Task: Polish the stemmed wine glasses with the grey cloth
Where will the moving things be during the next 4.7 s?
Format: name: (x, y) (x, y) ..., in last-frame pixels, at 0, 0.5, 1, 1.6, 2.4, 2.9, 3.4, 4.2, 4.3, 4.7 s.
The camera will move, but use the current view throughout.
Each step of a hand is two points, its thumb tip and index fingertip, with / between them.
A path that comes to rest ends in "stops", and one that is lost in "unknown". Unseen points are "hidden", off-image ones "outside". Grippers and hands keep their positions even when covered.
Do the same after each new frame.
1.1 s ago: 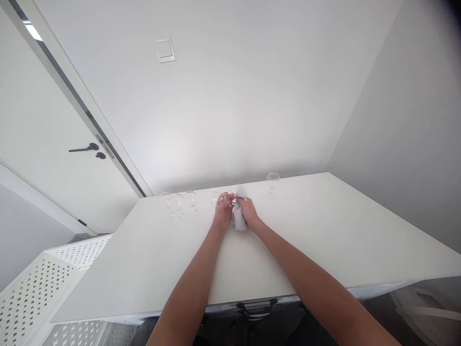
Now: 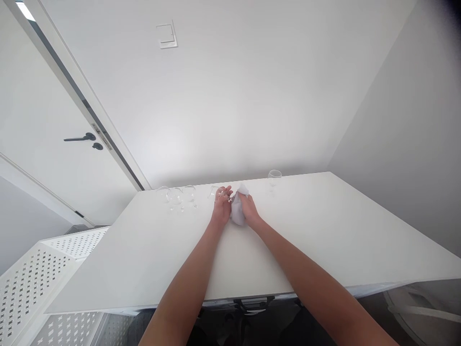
stemmed wine glass: (221, 194) (225, 196) (221, 197) (219, 202) (219, 205) (227, 218) (220, 199) (216, 194) stops
grey cloth: (238, 206) (242, 203) (249, 196) (241, 205) (251, 181) (245, 213) (241, 215) (238, 198) (233, 201) (236, 207)
left hand: (228, 195)/(224, 191) (235, 198)/(232, 191) (218, 189)/(219, 189) (211, 191)/(220, 193) (210, 192)/(223, 197) (223, 196)/(233, 206) (216, 193)/(225, 195) (213, 188)/(215, 191) (216, 188)/(215, 190) (229, 194)/(218, 188)
right hand: (239, 190)/(236, 198) (238, 193)/(238, 194) (258, 185)/(253, 194) (241, 195)/(245, 200) (258, 181)/(254, 180) (233, 203)/(235, 208) (234, 210)/(232, 206) (244, 187)/(240, 191) (244, 186)/(237, 194) (236, 198)/(237, 199)

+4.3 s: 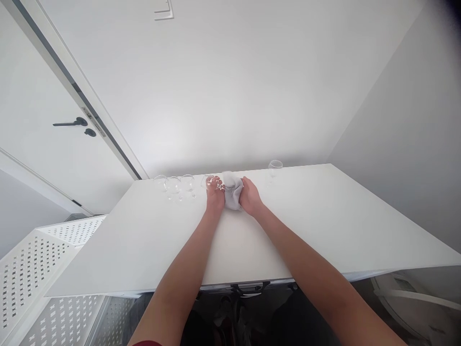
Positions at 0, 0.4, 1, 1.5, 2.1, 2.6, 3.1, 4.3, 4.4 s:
grey cloth: (233, 190) (235, 197) (233, 194) (237, 198) (237, 195) (237, 196) (236, 195) (236, 195) (243, 185)
left hand: (215, 177)/(214, 180) (229, 184)/(217, 177) (228, 184)/(217, 177) (231, 187)/(221, 177) (230, 185)/(221, 177) (231, 185)/(222, 177) (230, 185)/(221, 177) (223, 179)/(223, 177) (220, 176)/(228, 179)
right hand: (244, 176)/(237, 184) (236, 187)/(236, 189) (237, 181)/(235, 186) (238, 181)/(238, 188) (236, 184)/(239, 187) (236, 184)/(239, 188) (236, 184)/(239, 189) (241, 176)/(238, 183) (252, 172)/(246, 173)

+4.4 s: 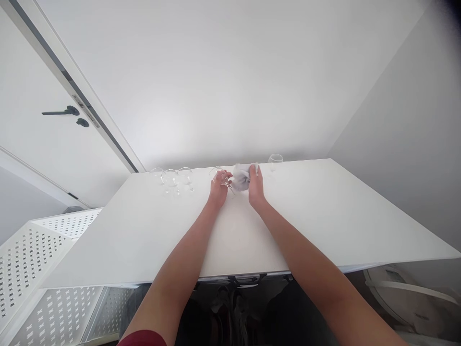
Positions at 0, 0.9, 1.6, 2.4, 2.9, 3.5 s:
stemmed wine glass: (221, 178) (230, 180) (230, 179) (221, 176) (219, 177) (234, 179)
grey cloth: (241, 178) (239, 169) (233, 191) (223, 196) (238, 184) (236, 206)
left hand: (218, 169)/(226, 172) (228, 172)/(232, 175) (225, 169)/(236, 172) (214, 170)/(222, 165) (215, 169)/(217, 163) (241, 179)/(233, 165)
right hand: (252, 165)/(245, 166) (242, 168)/(237, 170) (233, 177)/(234, 186) (224, 183)/(228, 188) (241, 177)/(238, 175) (237, 204)/(230, 198)

